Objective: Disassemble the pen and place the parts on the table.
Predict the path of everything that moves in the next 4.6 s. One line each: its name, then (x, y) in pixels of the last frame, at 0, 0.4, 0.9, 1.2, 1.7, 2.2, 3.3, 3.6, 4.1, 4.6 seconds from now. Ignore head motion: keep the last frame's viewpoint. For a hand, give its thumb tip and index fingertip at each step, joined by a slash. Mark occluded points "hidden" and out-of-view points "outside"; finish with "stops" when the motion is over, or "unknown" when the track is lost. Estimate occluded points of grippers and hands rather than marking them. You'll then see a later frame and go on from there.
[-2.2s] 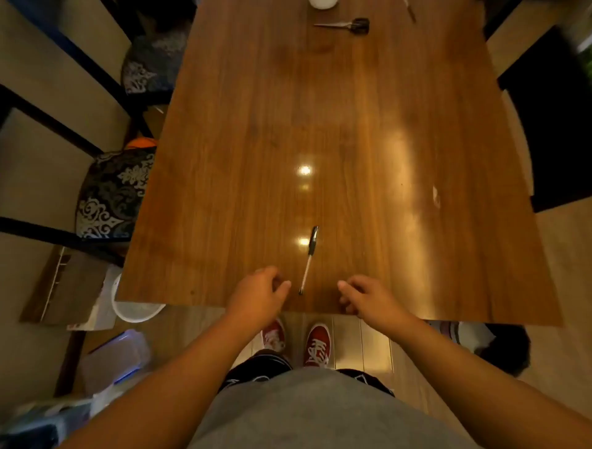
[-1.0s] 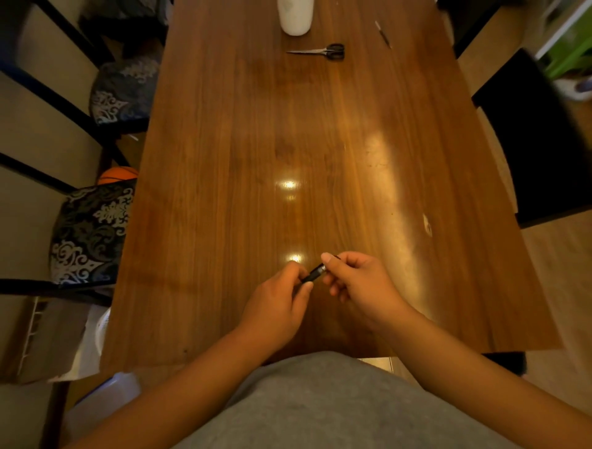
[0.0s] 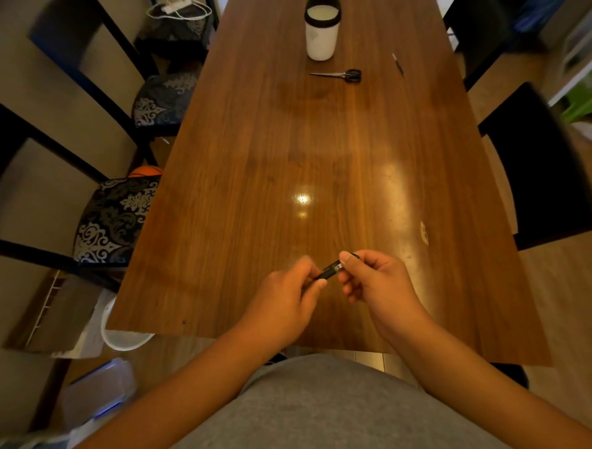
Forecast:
clear pen barrel with black grip: (323, 275) (330, 269) (328, 265) (320, 269) (312, 271) (251, 279) (285, 263) (298, 257) (313, 257) (309, 252)
pen cap with black clip: (339, 265) (345, 261) (343, 256) (335, 259) (331, 257) (374, 238) hidden hidden hidden (333, 272)
small metal pen tip cone: hidden hidden hidden hidden hidden (270, 259) (295, 248) (301, 247) (311, 246) (322, 244)
left hand: (325, 282)/(321, 283) (330, 273)/(321, 273) (327, 269)/(325, 274) (318, 272)/(318, 279) (315, 272)/(315, 277) (257, 276)/(258, 282) (282, 267)/(285, 271) (298, 264)/(296, 261) (307, 260)/(309, 269) (309, 260)/(306, 259)
right hand: (341, 253)/(336, 268) (348, 250)/(341, 263) (344, 246)/(339, 256) (336, 250)/(330, 260) (336, 248)/(327, 258) (381, 234)/(379, 241) (301, 259)/(297, 261) (307, 244)/(305, 254) (320, 242)/(320, 250) (325, 240)/(328, 250)

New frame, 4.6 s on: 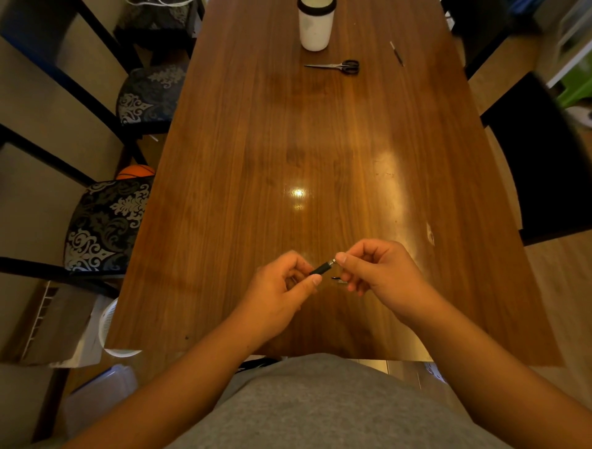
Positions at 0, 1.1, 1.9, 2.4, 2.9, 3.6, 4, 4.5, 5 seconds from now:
clear pen barrel with black grip: (319, 270) (307, 285) (291, 275) (269, 267) (266, 269) (304, 288) (291, 292) (271, 284) (262, 268)
small metal pen tip cone: (334, 262) (330, 277) (335, 248) hidden hidden (347, 261) stops
empty clear ink cartridge: hidden hidden (317, 262) (292, 254) (290, 257) (327, 275) (323, 266) (320, 259) (315, 275)
left hand: (319, 277)/(316, 277) (305, 291)/(306, 291) (287, 282)/(288, 282) (265, 271)/(268, 271) (262, 273)/(263, 275) (298, 292)/(300, 297) (285, 297)/(286, 301) (265, 290)/(267, 294) (258, 271)/(260, 274)
right hand: (336, 257)/(339, 266) (322, 287)/(323, 276) (336, 252)/(330, 249) (337, 264)/(337, 264) (336, 268)/(336, 263) (313, 282)/(307, 284) (337, 250)/(330, 255) (317, 242)/(319, 249) (309, 258)/(316, 268)

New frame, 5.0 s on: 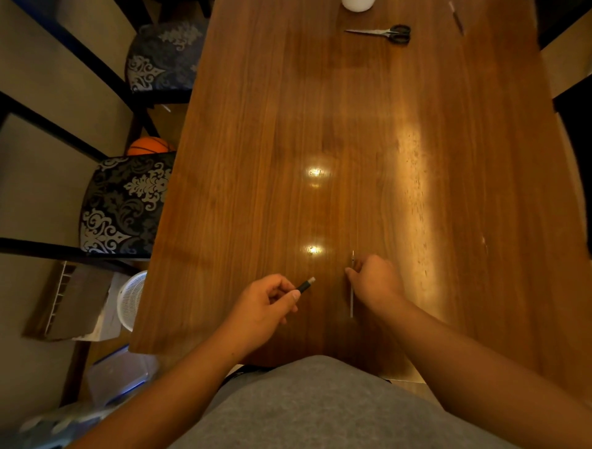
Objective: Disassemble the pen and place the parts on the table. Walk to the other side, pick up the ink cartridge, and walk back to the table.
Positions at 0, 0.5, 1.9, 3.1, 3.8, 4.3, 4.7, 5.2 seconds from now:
clear pen barrel with black grip: (302, 288) (303, 284) (323, 278) hidden hidden hidden hidden hidden
left hand: (297, 291)/(300, 295) (297, 293)/(303, 285) (330, 274)/(316, 283) outside outside outside outside outside
right hand: (347, 267)/(355, 279) (366, 265)/(372, 276) (409, 344)/(430, 308) outside outside outside outside outside

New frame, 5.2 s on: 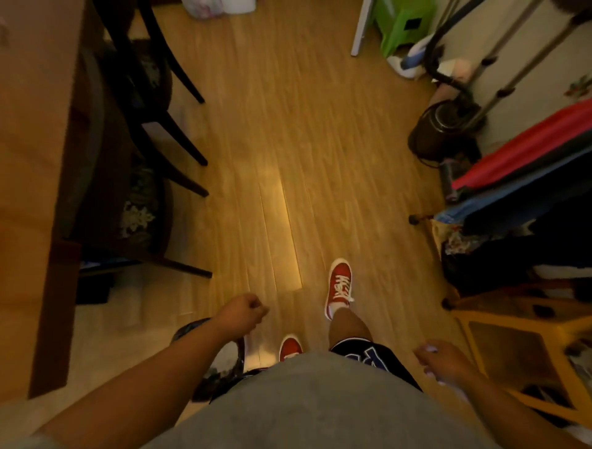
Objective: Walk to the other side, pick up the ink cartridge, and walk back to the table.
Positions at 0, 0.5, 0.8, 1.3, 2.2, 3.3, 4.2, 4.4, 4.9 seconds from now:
full black ink cartridge: hidden (1, 28) (1, 28) (1, 28) (1, 28) (1, 28) outside outside (191, 45)
left hand: (267, 307)/(264, 313) (251, 238)/(249, 249) (226, 227)/(226, 236) (203, 108)/(203, 117) outside (27, 28)/outside outside/(75, 14) (143, 11)/(142, 29) (298, 74)/(303, 76)
right hand: (420, 357)/(425, 366) (388, 207)/(393, 213) (329, 139)/(331, 138) (316, 76)/(321, 79) outside (1, 18)/outside outside outside (190, 44)/(198, 44)

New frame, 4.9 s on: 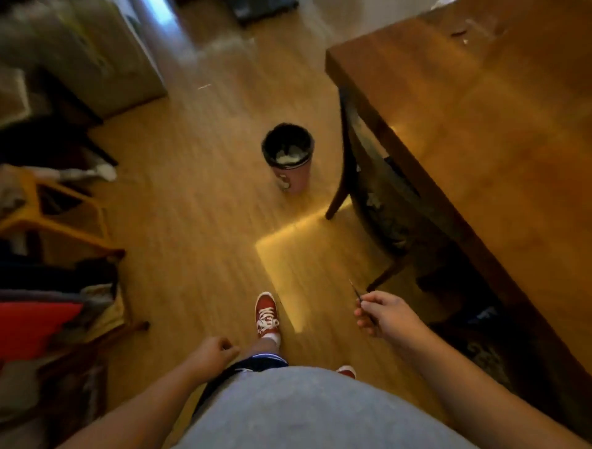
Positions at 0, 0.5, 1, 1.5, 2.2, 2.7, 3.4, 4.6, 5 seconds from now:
full black ink cartridge: (360, 298) (227, 213) (243, 156) (190, 86) (227, 36) (249, 8) outside outside outside
left hand: (240, 350)/(236, 356) (146, 321)/(143, 332) (151, 188)/(154, 196) (123, 157)/(123, 162) (135, 55)/(134, 62) (183, 10)/(180, 15) outside outside outside
right hand: (363, 302)/(353, 304) (232, 216)/(227, 221) (248, 159)/(244, 165) (194, 87)/(191, 91) (212, 47)/(208, 49) (251, 13)/(247, 15) outside outside outside

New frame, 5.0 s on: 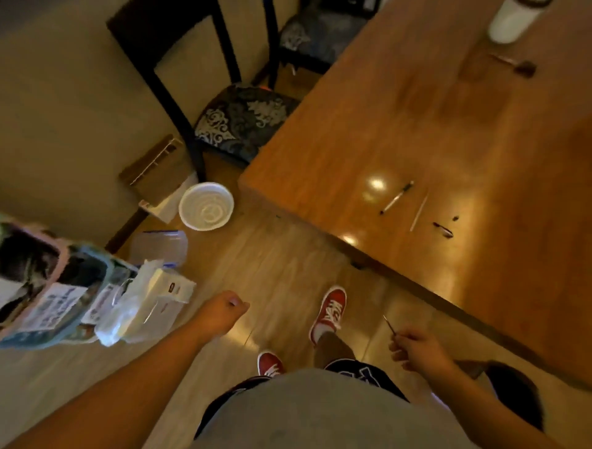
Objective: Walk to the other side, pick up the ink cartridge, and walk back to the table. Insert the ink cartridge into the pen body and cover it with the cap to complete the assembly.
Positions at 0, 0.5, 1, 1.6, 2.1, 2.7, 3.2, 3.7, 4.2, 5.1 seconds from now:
clear pen barrel with black grip: (397, 198) (397, 198) (404, 189) (432, 162) (439, 145) (448, 147) (454, 149) (451, 152) (431, 166) (433, 177)
full black ink cartridge: (392, 329) (444, 238) (473, 195) (489, 159) (498, 117) (494, 126) (483, 133) (473, 141) (451, 156) (454, 166)
left hand: (246, 308)/(239, 316) (383, 217)/(371, 217) (403, 192)/(395, 187) (428, 169)/(431, 168) (433, 150)/(440, 146) (440, 149)/(445, 148) (446, 153)/(459, 149) (444, 155)/(453, 154) (425, 171)/(430, 168) (426, 182)/(437, 176)
right hand: (400, 342)/(393, 345) (442, 234)/(439, 233) (475, 186)/(472, 186) (495, 154)/(502, 152) (509, 109)/(515, 106) (499, 121)/(502, 118) (473, 140)/(482, 130) (453, 164)/(454, 155) (454, 222)/(460, 214) (455, 218)/(462, 221)

